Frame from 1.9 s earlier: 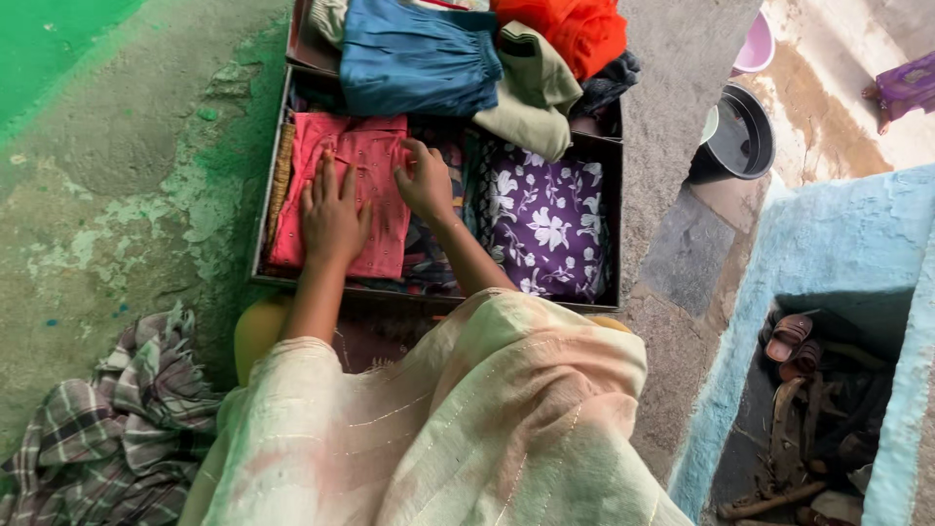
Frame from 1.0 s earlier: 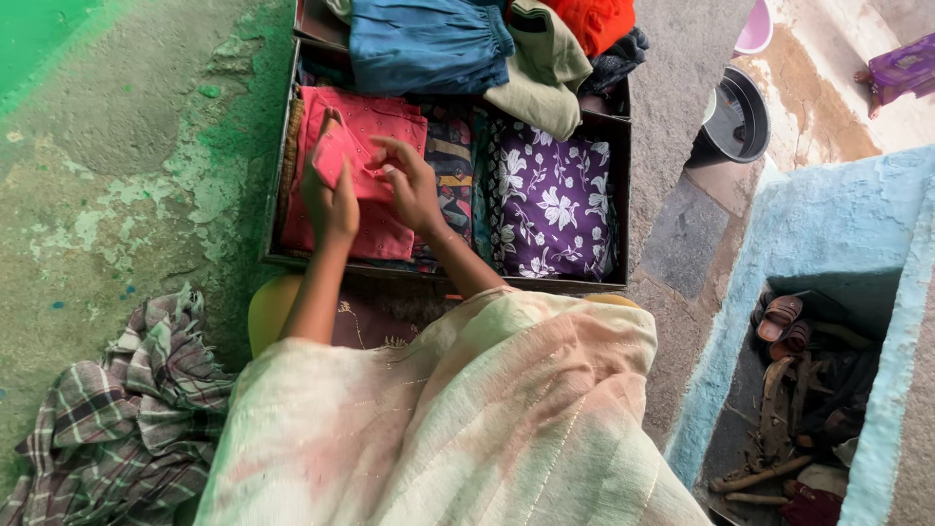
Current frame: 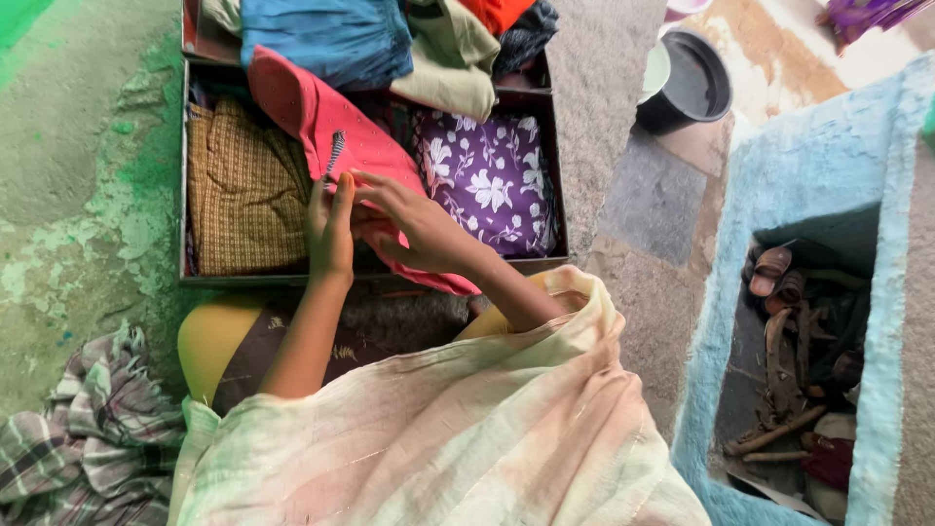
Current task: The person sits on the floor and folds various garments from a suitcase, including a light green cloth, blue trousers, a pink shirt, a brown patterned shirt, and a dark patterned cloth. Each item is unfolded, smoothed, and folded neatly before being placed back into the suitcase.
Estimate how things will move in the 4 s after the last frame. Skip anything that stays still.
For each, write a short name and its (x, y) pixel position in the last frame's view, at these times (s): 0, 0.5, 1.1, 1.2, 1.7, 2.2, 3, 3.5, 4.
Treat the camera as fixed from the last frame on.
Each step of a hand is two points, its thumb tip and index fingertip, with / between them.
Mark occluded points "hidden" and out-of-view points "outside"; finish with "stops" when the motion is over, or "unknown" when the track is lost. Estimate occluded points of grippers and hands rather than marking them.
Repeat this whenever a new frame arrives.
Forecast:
pink shirt: (358, 164) (362, 157) (378, 157) (386, 172) (429, 195) (542, 95) (549, 119) (555, 54) outside
left hand: (341, 175)/(349, 175) (380, 197)/(394, 211) (383, 207)/(390, 207) (327, 176)/(330, 183) (58, 198)/(94, 168) outside (443, 43)/(448, 48) (489, 47)/(505, 30) unknown
right hand: (379, 232)/(356, 183) (393, 208)/(399, 181) (416, 204)/(402, 185) (447, 175)/(430, 159) (696, 76)/(686, 60) outside outside outside outside

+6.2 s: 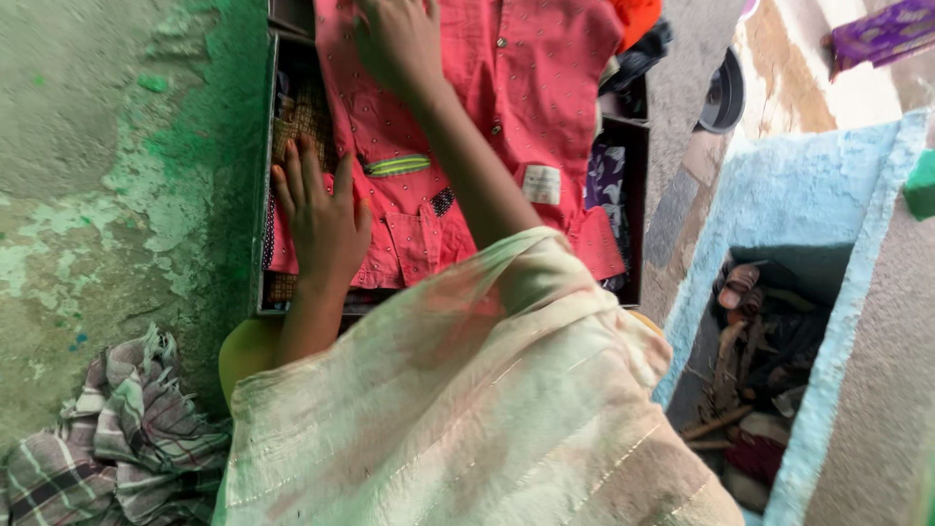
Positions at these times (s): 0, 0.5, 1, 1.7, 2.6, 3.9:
pink shirt: (467, 131) (435, 143) (450, 144) (468, 155) (467, 160) (509, 147)
left hand: (362, 199)/(346, 151) (351, 188)/(339, 149) (337, 181)/(327, 153) (318, 186)/(308, 163) (321, 187)/(306, 187) (490, 245)/(487, 204)

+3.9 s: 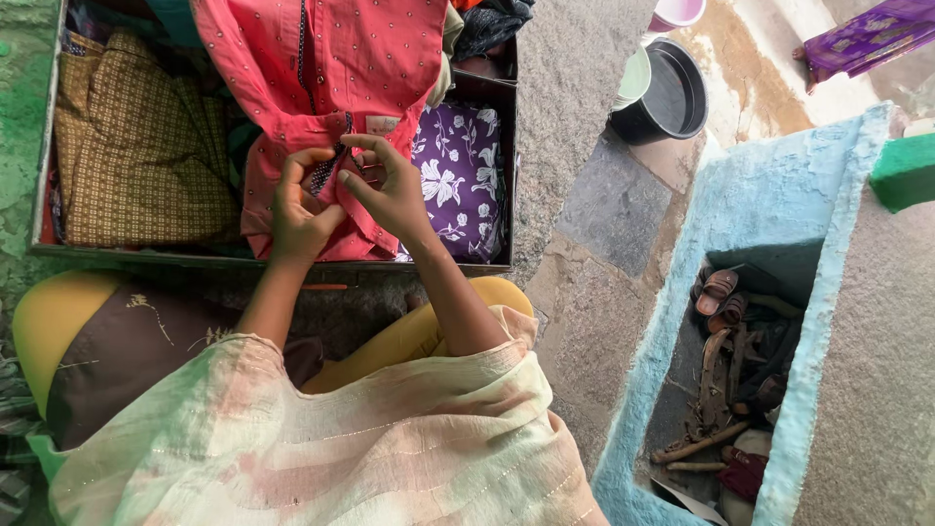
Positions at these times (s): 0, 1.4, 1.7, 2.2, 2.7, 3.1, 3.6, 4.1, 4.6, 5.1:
pink shirt: (333, 95) (323, 93) (323, 95) (321, 95) (325, 94) (305, 85) (316, 63) outside (402, 18) (481, 101)
left hand: (338, 202)/(322, 156) (322, 173)/(321, 158) (321, 172)/(323, 157) (323, 172)/(323, 157) (326, 173)/(326, 157) (333, 186)/(295, 148) (292, 154)/(286, 127) outside outside (223, 180)/(228, 141)
right hand: (345, 178)/(347, 141) (332, 178)/(326, 149) (333, 177)/(330, 146) (332, 176)/(333, 153) (336, 177)/(339, 160) (334, 151)/(332, 140) outside outside outside (734, 162)/(792, 133)

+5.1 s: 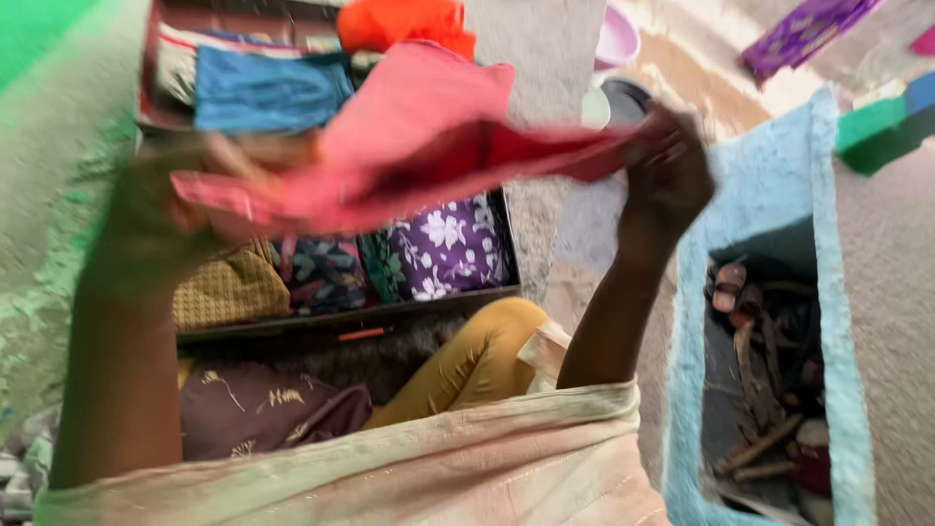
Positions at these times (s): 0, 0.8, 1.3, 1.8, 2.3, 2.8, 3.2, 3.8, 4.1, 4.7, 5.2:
pink shirt: (416, 139) (412, 243) (417, 224) (408, 224) (405, 225) (398, 211) (422, 195) (424, 30) (285, 131) stops
brown patterned shirt: (234, 289) (234, 289) (234, 289) (234, 289) (234, 289) (234, 289) (234, 289) (234, 289) (178, 244) (196, 217) (260, 233)
left hand: (252, 219)/(252, 195) (339, 363)/(342, 345) (423, 161)/(399, 122) (409, 267)/(369, 228) (390, 258)/(363, 240) (372, 255)/(353, 243) (355, 251)/(332, 231) (308, 275)/(259, 231) (273, 256)/(239, 229) (219, 236)/(194, 219) (240, 250)/(245, 255)
right hand: (628, 142)/(659, 109) (386, 274)/(380, 252) (479, 203)/(464, 206) (434, 205)/(457, 191) (421, 208)/(431, 186) (384, 288)/(400, 219) (440, 203)/(426, 211) (339, 125)/(355, 94) (267, 229)/(261, 200) (283, 233)/(274, 221) (330, 281)/(300, 253)

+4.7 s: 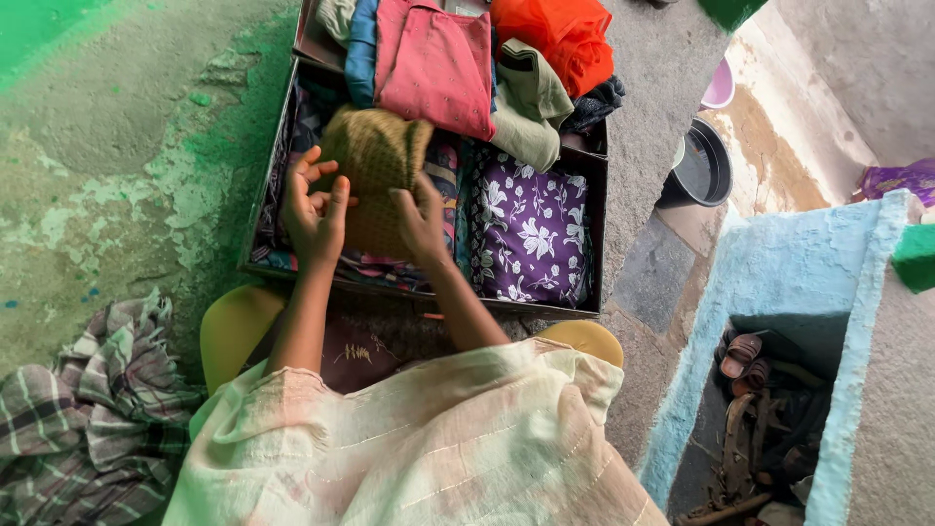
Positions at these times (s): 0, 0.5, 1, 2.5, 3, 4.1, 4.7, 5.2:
brown patterned shirt: (374, 172) (399, 193) (416, 197) (467, 201) (470, 200) (482, 212) (474, 203) (473, 191)
left hand: (341, 177)/(316, 148) (332, 186)/(331, 191) (358, 181)/(346, 201) (423, 240)/(428, 221) (430, 251)/(445, 236) (432, 256)/(432, 220) (458, 243)/(457, 215) (416, 264)/(406, 192)
right hand: (396, 191)/(390, 175) (424, 252)/(407, 217) (454, 200)/(449, 196) (525, 210)/(526, 199) (519, 208)/(521, 204) (490, 242)/(494, 209) (471, 219)/(461, 210) (582, 198)/(602, 179)

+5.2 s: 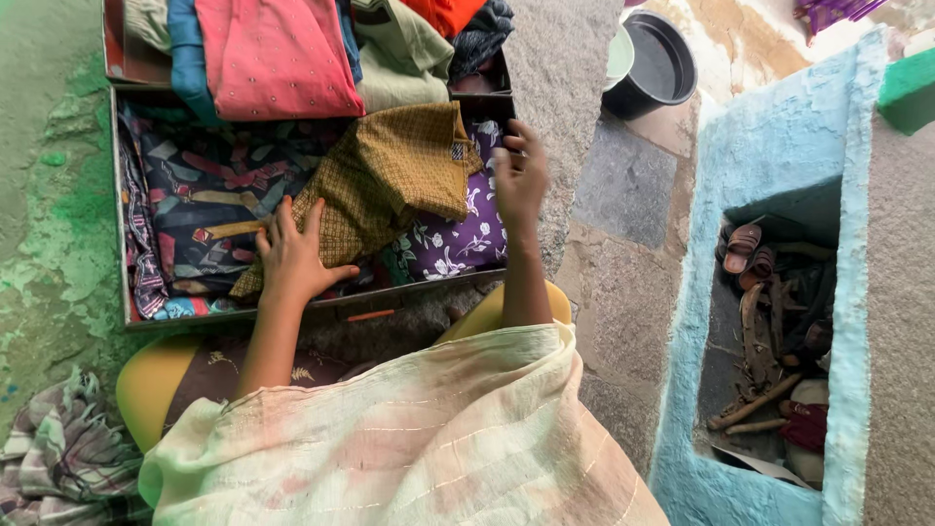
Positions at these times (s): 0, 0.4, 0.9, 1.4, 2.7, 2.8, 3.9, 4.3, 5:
brown patterned shirt: (373, 183) (369, 187) (376, 188) (346, 204) (347, 190) (347, 192) (317, 210) (334, 193) (300, 50)
left hand: (353, 270)/(316, 201) (316, 249)/(318, 209) (324, 226)/(312, 198) (338, 245)/(320, 209) (236, 246)/(238, 221) (240, 241)/(237, 214) (258, 207)/(259, 198) (218, 153)/(220, 159) outside
right hand: (498, 153)/(513, 126) (440, 195)/(453, 170) (868, 217)/(860, 111) (401, 192)/(402, 157) (490, 138)/(497, 139) (491, 138)/(499, 130) (313, 237)/(305, 218) (393, 186)/(390, 175) outside

